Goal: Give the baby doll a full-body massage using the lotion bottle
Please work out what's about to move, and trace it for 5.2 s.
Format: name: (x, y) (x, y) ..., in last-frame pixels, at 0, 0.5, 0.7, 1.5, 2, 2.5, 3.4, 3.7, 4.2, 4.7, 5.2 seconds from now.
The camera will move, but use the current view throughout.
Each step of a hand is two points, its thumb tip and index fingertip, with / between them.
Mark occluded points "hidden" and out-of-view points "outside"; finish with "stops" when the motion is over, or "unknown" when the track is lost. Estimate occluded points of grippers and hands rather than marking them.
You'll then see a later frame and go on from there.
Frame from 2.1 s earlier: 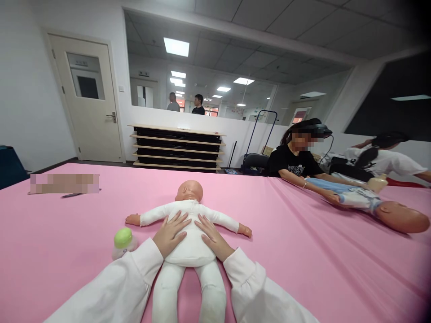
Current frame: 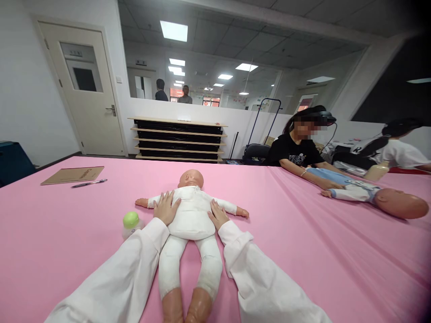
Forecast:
left hand: (178, 199)/(172, 191) (193, 196)/(194, 185) (189, 199)/(185, 188) (195, 228)/(196, 209) (194, 232)/(197, 215) (195, 232)/(198, 214) (183, 252)/(192, 235) (173, 293)/(187, 288) (180, 287)/(190, 273) (173, 288)/(184, 287) (189, 224)/(197, 225)
right hand: (207, 212)/(210, 202) (194, 196)/(196, 184) (199, 200)/(204, 190) (205, 218)/(205, 201) (203, 308)/(192, 273) (204, 217)/(196, 213) (201, 290)/(189, 282) (201, 286)/(189, 281) (200, 287)/(189, 282) (203, 277)/(195, 274) (195, 221)/(189, 217)

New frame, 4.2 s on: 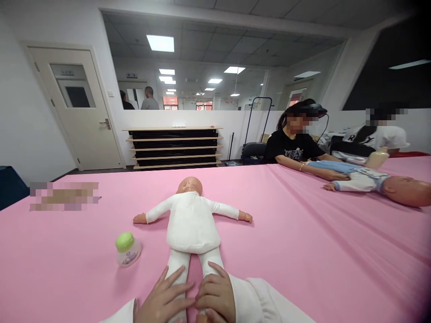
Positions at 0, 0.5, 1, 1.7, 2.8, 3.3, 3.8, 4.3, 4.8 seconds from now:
left hand: (183, 317)/(193, 298) (173, 322)/(187, 318) (188, 240)/(197, 239) (180, 210)/(185, 207) (161, 203)/(153, 192) (181, 207)/(183, 198) (159, 212)/(156, 203) (150, 216)/(146, 204) (167, 201)/(168, 191)
right hand: (206, 315)/(194, 309) (208, 303)/(199, 300) (195, 234)/(188, 230) (206, 210)/(204, 209) (214, 203)/(218, 193) (203, 212)/(201, 201) (219, 208)/(228, 202) (243, 209)/(249, 208) (212, 205)/(210, 198)

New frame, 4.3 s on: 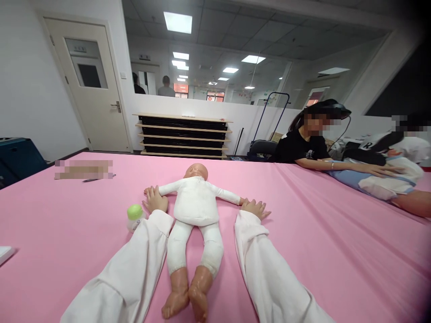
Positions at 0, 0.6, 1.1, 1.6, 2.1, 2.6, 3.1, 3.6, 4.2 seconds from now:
left hand: (161, 197)/(157, 186) (178, 184)/(180, 176) (194, 193)/(196, 193) (195, 196)/(197, 197) (193, 209)/(196, 209) (196, 187)/(199, 184) (195, 192)/(196, 191) (193, 201)/(194, 203) (194, 199)/(194, 201)
right hand: (247, 200)/(252, 201) (219, 193)/(217, 187) (197, 190)/(198, 185) (199, 197)/(198, 196) (199, 209)/(197, 208) (204, 188)/(201, 183) (199, 194)/(198, 194) (198, 206)/(198, 203) (200, 204)/(198, 200)

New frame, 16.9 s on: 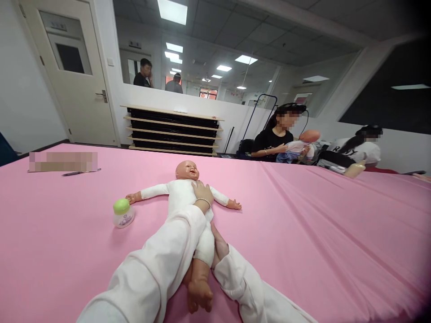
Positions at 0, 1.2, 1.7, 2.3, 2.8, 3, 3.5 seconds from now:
left hand: (208, 191)/(206, 185) (204, 250)/(214, 234) (179, 289)/(189, 290) (171, 209)/(164, 194) (176, 210)/(170, 197) stops

